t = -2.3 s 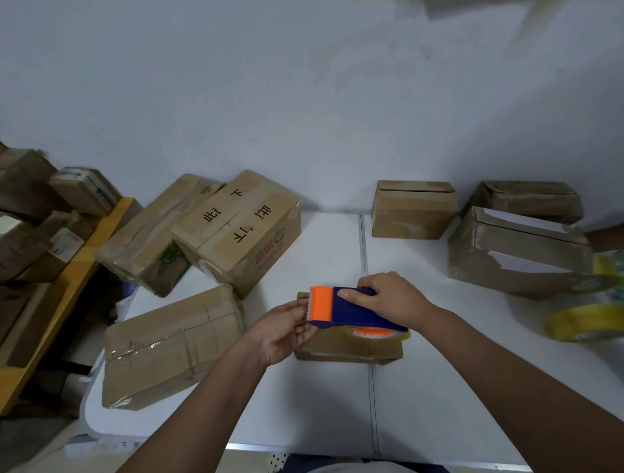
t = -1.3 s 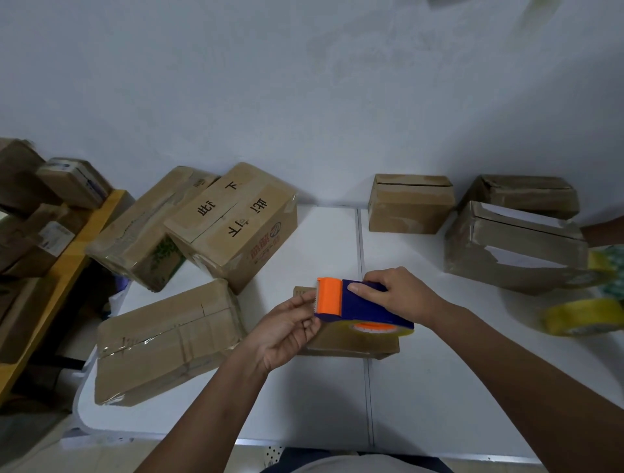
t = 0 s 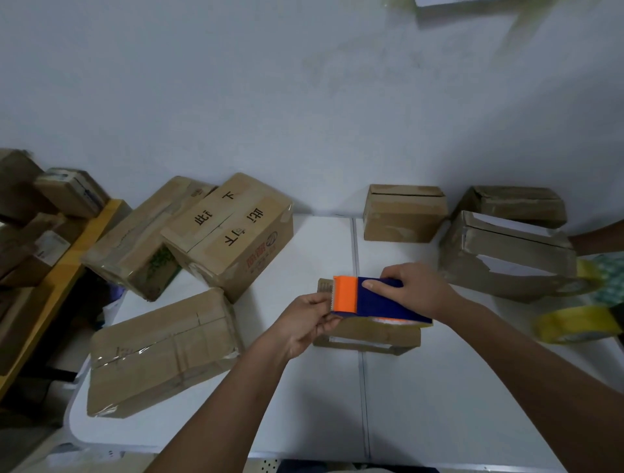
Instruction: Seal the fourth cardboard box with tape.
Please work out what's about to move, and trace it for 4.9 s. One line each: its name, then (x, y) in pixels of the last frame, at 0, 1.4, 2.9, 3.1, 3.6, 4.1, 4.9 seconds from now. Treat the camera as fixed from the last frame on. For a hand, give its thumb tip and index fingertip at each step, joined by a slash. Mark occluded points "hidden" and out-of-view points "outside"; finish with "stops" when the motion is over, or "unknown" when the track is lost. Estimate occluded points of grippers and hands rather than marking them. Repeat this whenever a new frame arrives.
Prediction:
blue and orange tape dispenser: (380, 301) (383, 304) (380, 298) (374, 299) (366, 300) (364, 299) (374, 300)
left hand: (339, 299)/(347, 298) (336, 294)/(344, 295) (302, 283)/(298, 291) (300, 289)/(296, 297) (309, 299)/(309, 306) (297, 308)/(302, 295) (342, 332)/(342, 274)
right hand: (368, 280)/(376, 288) (374, 279)/(380, 291) (355, 278)/(385, 285) (351, 280)/(380, 285) (344, 282)/(375, 285) (342, 279)/(374, 287) (352, 281)/(374, 283)

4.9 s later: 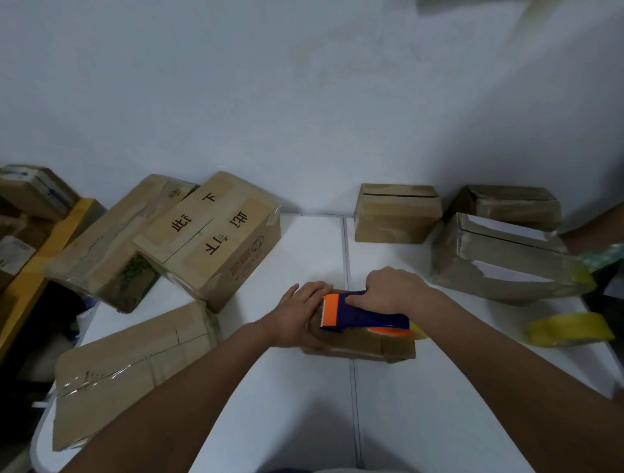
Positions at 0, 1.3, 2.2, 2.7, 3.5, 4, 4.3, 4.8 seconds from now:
small cardboard box: (357, 335) (366, 362) (349, 347) (323, 347) (292, 339) (298, 339) (299, 340) (291, 332)
blue and orange tape dispenser: (368, 315) (397, 342) (443, 358) (407, 364) (369, 365) (402, 383) (397, 383) (391, 386)
left hand: (333, 347)/(332, 284) (335, 372)/(351, 311) (317, 369)/(330, 303) (289, 369)/(304, 300) (318, 387)/(320, 311) (318, 388)/(320, 312) (321, 393)/(328, 313) (338, 336)/(343, 312)
right hand: (344, 295)/(367, 296) (368, 314)/(393, 324) (412, 332)/(442, 342) (385, 342)/(401, 349) (354, 345)/(372, 354) (388, 363)/(401, 374) (382, 363)/(394, 372) (381, 368)/(391, 382)

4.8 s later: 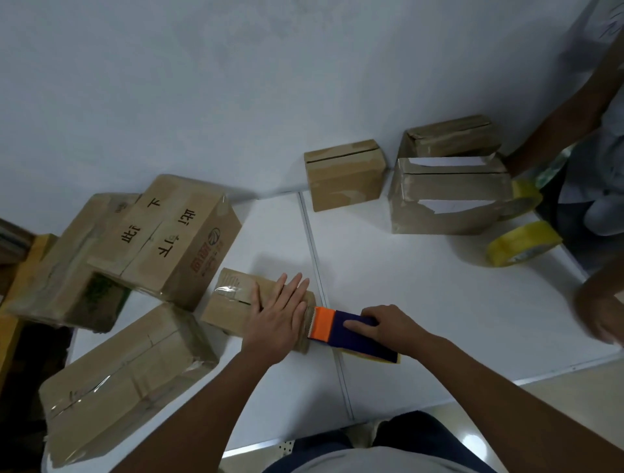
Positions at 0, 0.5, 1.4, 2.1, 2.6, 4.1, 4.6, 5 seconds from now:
small cardboard box: (257, 309) (261, 310) (265, 303) (276, 283) (286, 282) (285, 267) stops
blue and orange tape dispenser: (354, 334) (371, 338) (359, 291) (363, 292) (358, 290) (343, 308) (340, 318) (347, 321)
left hand: (298, 302)/(302, 279) (303, 303)/(306, 280) (314, 336)/(319, 295) (294, 341)/(309, 285) (274, 330)/(304, 297) (293, 280)/(299, 290) (282, 290)/(296, 298) (269, 297)/(276, 306)
right hand: (344, 321)/(360, 331) (356, 324)/(379, 331) (356, 278)/(377, 285) (323, 339)/(300, 340) (363, 311)/(356, 302) (352, 285)/(347, 288) (340, 282)/(341, 296) (325, 293)/(344, 294)

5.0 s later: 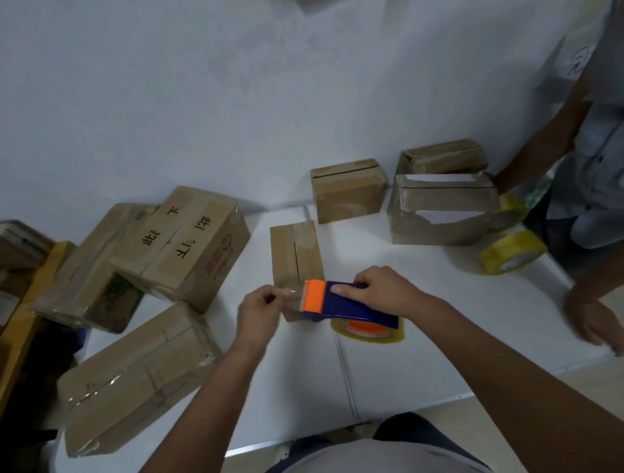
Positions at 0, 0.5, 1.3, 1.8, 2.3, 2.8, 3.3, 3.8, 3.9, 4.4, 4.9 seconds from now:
blue and orange tape dispenser: (354, 309) (368, 291) (368, 280) (366, 281) (357, 289) (357, 288) (358, 288) (370, 286) (380, 287) (366, 289) (379, 260)
left hand: (282, 292)/(288, 300) (252, 290)/(261, 300) (264, 297)/(269, 305) (280, 292)/(271, 304) (273, 287)/(260, 298) (243, 286)/(243, 278) (317, 277)/(324, 258) stops
right hand: (334, 285)/(350, 290) (346, 273)/(369, 280) (346, 268)/(370, 270) (342, 269)/(369, 273) (335, 276)/(360, 282) (337, 274)/(362, 280) (336, 275)/(362, 282) (353, 276)/(379, 282) (361, 275)/(387, 283) (359, 283)/(373, 279) (373, 253)/(391, 251)

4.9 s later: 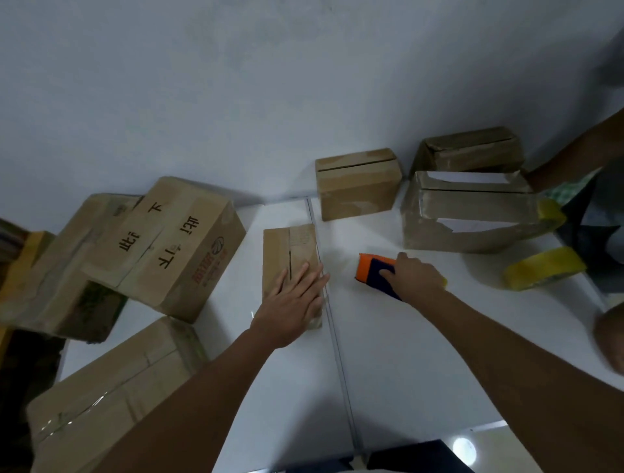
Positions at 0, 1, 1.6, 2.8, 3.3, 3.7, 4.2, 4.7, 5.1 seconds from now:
small cardboard box: (292, 273) (281, 286) (284, 285) (288, 280) (289, 280) (290, 281) (291, 285) (266, 278) (272, 278)
blue and orange tape dispenser: (392, 276) (378, 296) stops
left hand: (319, 298)/(325, 273) (307, 296)/(316, 276) (317, 323)/(314, 281) (323, 325)/(316, 282) (323, 325)/(318, 282) (323, 329)/(317, 282) (324, 318)/(320, 276) (266, 302)/(277, 290) (258, 298)/(272, 275)
right hand: (385, 267)/(405, 264) (338, 310)/(332, 305) (338, 306)/(338, 309) (320, 296)/(320, 301) (324, 321)/(321, 298) (323, 324)/(319, 297) (321, 331)/(323, 293) (290, 321)/(296, 280) (300, 318)/(304, 292)

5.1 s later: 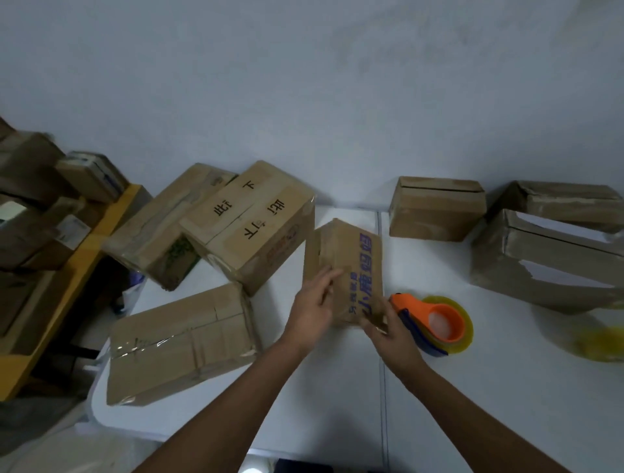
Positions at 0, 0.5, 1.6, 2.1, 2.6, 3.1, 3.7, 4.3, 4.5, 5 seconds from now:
small cardboard box: (344, 272) (358, 307) (352, 303) (353, 303) (357, 302) (355, 302) (325, 311) (335, 305) stops
left hand: (328, 287)/(346, 269) (356, 294)/(376, 293) (316, 346)/(322, 346) (325, 335)/(326, 336) (341, 352)/(337, 322) (340, 316)/(327, 282) (288, 314)/(325, 285) (334, 330)/(336, 305) (334, 352)/(337, 303) (330, 353)/(340, 308)
right hand: (360, 318)/(369, 294) (379, 336)/(375, 323) (342, 343)/(352, 307) (343, 340)/(352, 307) (343, 336)/(354, 306) (352, 318)/(357, 295) (362, 306)/(369, 277) (354, 341)/(351, 323) (372, 332)/(367, 322) (423, 338)/(428, 325)

